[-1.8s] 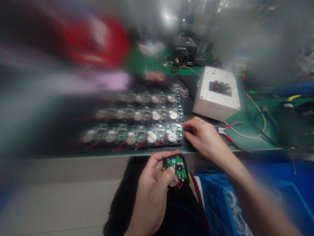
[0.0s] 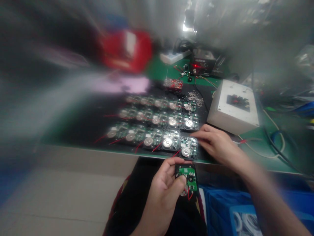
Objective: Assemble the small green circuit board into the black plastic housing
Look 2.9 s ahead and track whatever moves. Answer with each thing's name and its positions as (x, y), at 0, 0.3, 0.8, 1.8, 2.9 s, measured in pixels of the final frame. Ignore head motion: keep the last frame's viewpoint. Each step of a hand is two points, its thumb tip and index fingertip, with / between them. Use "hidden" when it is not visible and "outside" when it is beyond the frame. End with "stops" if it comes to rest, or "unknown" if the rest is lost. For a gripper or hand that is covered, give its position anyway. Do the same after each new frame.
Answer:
black housing with green circuit board and motor: (187, 180) (185, 181) (186, 182) (197, 180) (196, 185)
left hand: (185, 174)/(184, 163) (184, 176)/(184, 165) (184, 176)/(185, 165) (198, 179)/(198, 165) (198, 193)/(197, 165)
right hand: (199, 140)/(191, 138) (198, 142)/(191, 140) (199, 141)/(195, 141) (209, 199)/(206, 198) (207, 198)/(205, 199)

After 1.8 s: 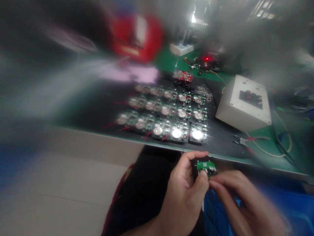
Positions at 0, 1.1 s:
left hand: (207, 169)/(207, 156) (208, 181)/(205, 156)

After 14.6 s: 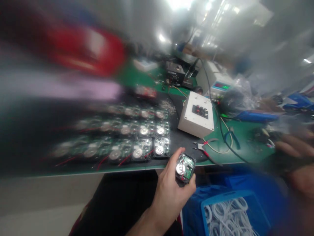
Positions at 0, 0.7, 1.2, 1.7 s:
black housing with green circuit board and motor: (185, 168) (166, 201) (155, 195) (151, 205)
left hand: (190, 175)/(182, 149) (182, 222)/(164, 174) (170, 212)/(150, 169) outside/(148, 174)

